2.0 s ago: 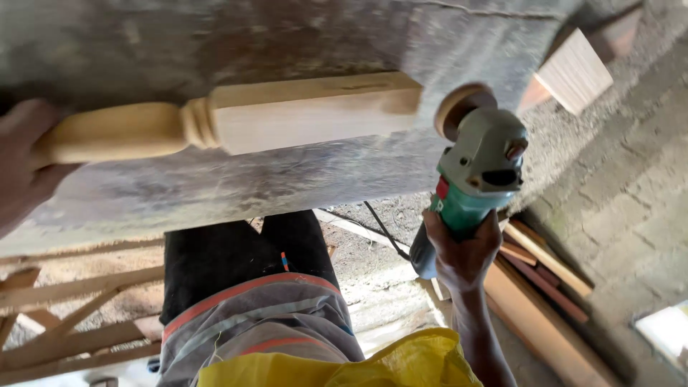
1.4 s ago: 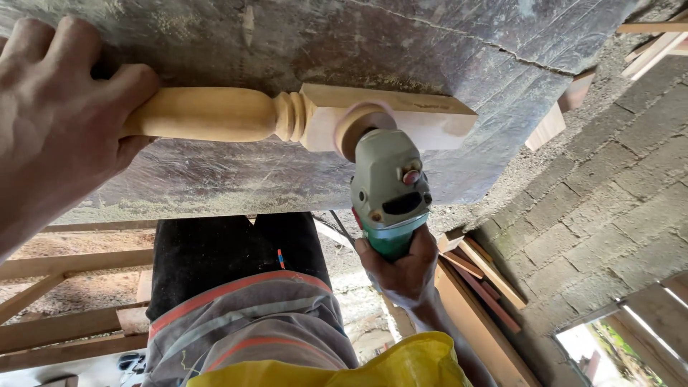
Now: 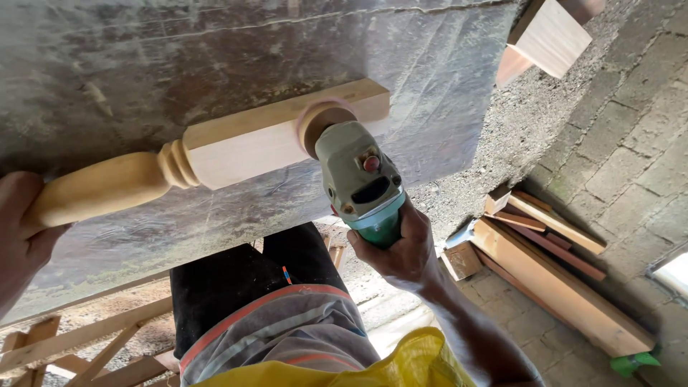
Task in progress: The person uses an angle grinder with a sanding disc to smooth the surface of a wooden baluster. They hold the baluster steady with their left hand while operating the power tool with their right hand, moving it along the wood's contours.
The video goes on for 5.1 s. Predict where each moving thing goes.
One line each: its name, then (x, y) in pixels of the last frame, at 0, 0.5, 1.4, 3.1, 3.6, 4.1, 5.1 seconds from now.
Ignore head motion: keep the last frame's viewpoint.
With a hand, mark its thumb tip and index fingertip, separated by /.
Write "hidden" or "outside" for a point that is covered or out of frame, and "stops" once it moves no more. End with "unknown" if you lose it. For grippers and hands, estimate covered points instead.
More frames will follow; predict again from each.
green and grey angle grinder: (361, 181) (407, 168) (301, 209) (405, 171) (456, 161) (335, 197) (275, 218)
left hand: (72, 211)/(46, 203) (69, 217)/(43, 217) (67, 215)/(31, 200) unknown
right hand: (353, 233)/(371, 206) (391, 215)/(404, 198) (297, 265)/(316, 236) (388, 224)/(407, 204) (416, 202)/(441, 189) (319, 250)/(338, 218) (273, 273)/(295, 245)

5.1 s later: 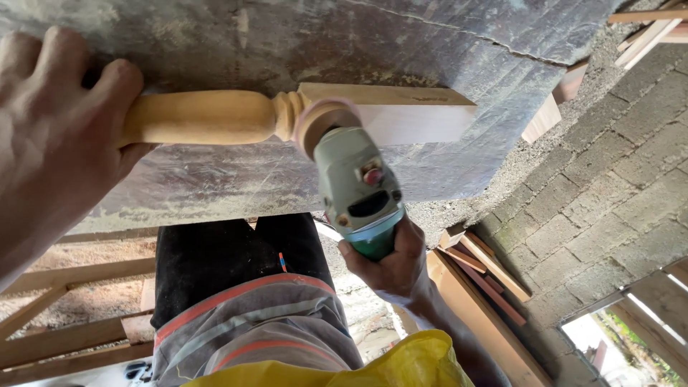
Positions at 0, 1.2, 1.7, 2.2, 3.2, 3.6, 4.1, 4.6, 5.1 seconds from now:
green and grey angle grinder: (358, 191) (441, 170) (468, 168) (545, 179) (425, 197) (406, 196) (367, 200) (363, 204) (403, 201)
turned wooden baluster: (279, 116) hidden hidden (250, 114) (255, 135) (269, 136) (276, 138) (270, 138) (254, 137)
right hand: (344, 245)/(369, 223) (426, 219)/(444, 202) (446, 213)/(464, 202) (499, 205)/(514, 204) (397, 240)/(417, 219) (376, 239)/(394, 218) (345, 247)/(363, 232) (348, 248)/(370, 231) (381, 243)/(401, 242)

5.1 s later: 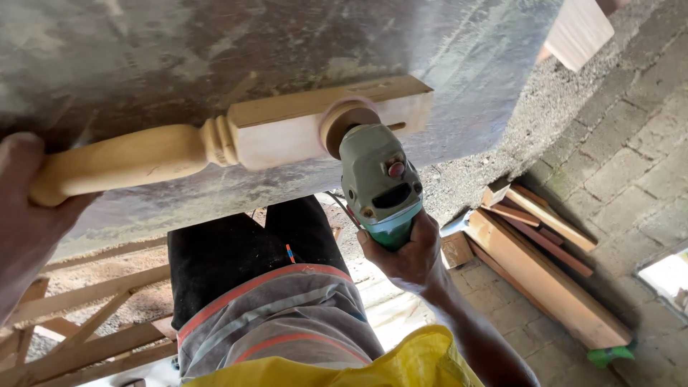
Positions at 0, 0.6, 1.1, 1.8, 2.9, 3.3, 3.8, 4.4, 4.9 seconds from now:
green and grey angle grinder: (382, 183) (428, 170) (381, 191) (318, 202) (380, 182) (402, 175) (432, 168) (497, 162) (344, 195)
turned wooden baluster: (217, 142) (175, 145) (213, 144) (224, 141) (198, 148) (185, 149) (161, 153) (182, 149) (229, 142)
left hand: (104, 179)/(47, 172) (66, 192)/(63, 152) (102, 169)/(37, 170) (107, 148)/(31, 161) (71, 196)/(35, 155) (61, 199)/(27, 153) (39, 207)/(37, 192) (71, 192)/(43, 178) (108, 179)/(43, 156)
right hand: (362, 234)/(386, 229) (403, 216)/(421, 218) (359, 238)/(377, 220) (303, 254)/(326, 240) (367, 228)/(390, 215) (387, 222)/(408, 205) (411, 215)/(430, 202) (450, 199)/(472, 195) (332, 245)/(361, 229)

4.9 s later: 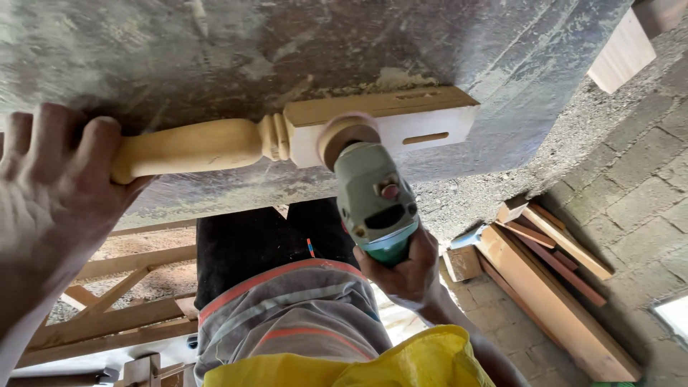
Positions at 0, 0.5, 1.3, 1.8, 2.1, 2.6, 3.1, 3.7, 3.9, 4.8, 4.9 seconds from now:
green and grey angle grinder: (376, 201) (346, 204) (441, 182) (484, 175) (536, 175) (508, 200) (441, 202) (382, 211) (368, 209) (399, 205) (401, 207)
turned wooden baluster: (269, 138) (265, 138) (210, 138) (200, 139) (190, 136) (268, 146) (266, 141) (279, 143) (281, 142) (273, 145) (275, 145)
left hand: (154, 163)/(102, 137) (153, 164)/(105, 167) (97, 185)/(67, 154) (86, 181)/(76, 152) (43, 204)/(86, 178) (173, 169)/(130, 94) (173, 141)/(121, 133) (173, 128)/(114, 136) (161, 138)/(111, 129) (180, 153)/(125, 132) (179, 144)/(120, 137)
right hand: (360, 249)/(390, 235) (346, 251)/(365, 212) (422, 229)/(445, 212) (456, 217)/(474, 199) (492, 208)/(515, 204) (463, 238)/(476, 221) (413, 245)/(435, 225) (360, 256)/(383, 249) (347, 256)/(370, 246) (374, 249)/(390, 243) (376, 250)/(391, 239)

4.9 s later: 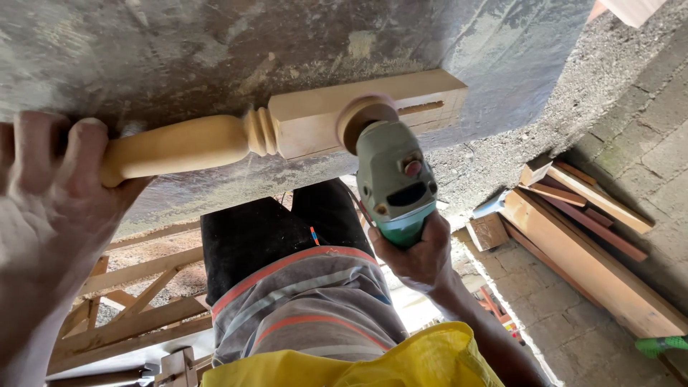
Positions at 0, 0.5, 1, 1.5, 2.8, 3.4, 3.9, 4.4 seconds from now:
green and grey angle grinder: (396, 181) (338, 200) (368, 194) (395, 189) (422, 171) (345, 191) (379, 189) (425, 168)
turned wooden baluster: (256, 132) (260, 134) (250, 133) (242, 134) (258, 132) (269, 131) (258, 132) (222, 136)
left hand: (157, 144)/(92, 144) (144, 132)/(95, 145) (159, 154)/(101, 149) (140, 131)/(96, 161) (156, 128)/(103, 151) (134, 144)/(97, 144) (152, 170)/(104, 150) (64, 176)/(85, 159)
right hand: (373, 229)/(389, 215) (345, 247)/(357, 195) (373, 240)/(387, 193) (393, 233)/(411, 207) (391, 219)/(410, 209) (328, 241)/(352, 236) (363, 234)/(385, 211) (404, 215)/(426, 208)

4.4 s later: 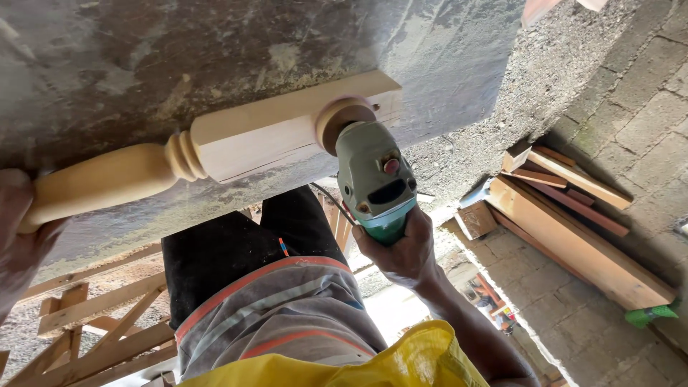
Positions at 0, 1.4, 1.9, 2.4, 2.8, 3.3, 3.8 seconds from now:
green and grey angle grinder: (376, 180) (388, 161) (352, 154) (316, 164) (360, 153) (394, 162) (324, 179)
turned wooden baluster: (186, 157) (234, 112) (213, 113) (213, 113) (213, 113) (227, 116) (237, 119)
left hand: (18, 215)/(41, 194) (119, 157)/(53, 130) (337, 249)/(307, 194) (348, 224)/(322, 206) (392, 214)/(360, 196) (124, 138)/(81, 100) (129, 148)/(96, 115)
right hand: (359, 228)/(381, 219) (365, 219)/(389, 180) (334, 220)/(350, 184) (318, 225)/(337, 165) (359, 213)/(380, 176) (376, 215)/(394, 201) (327, 234)/(341, 204)

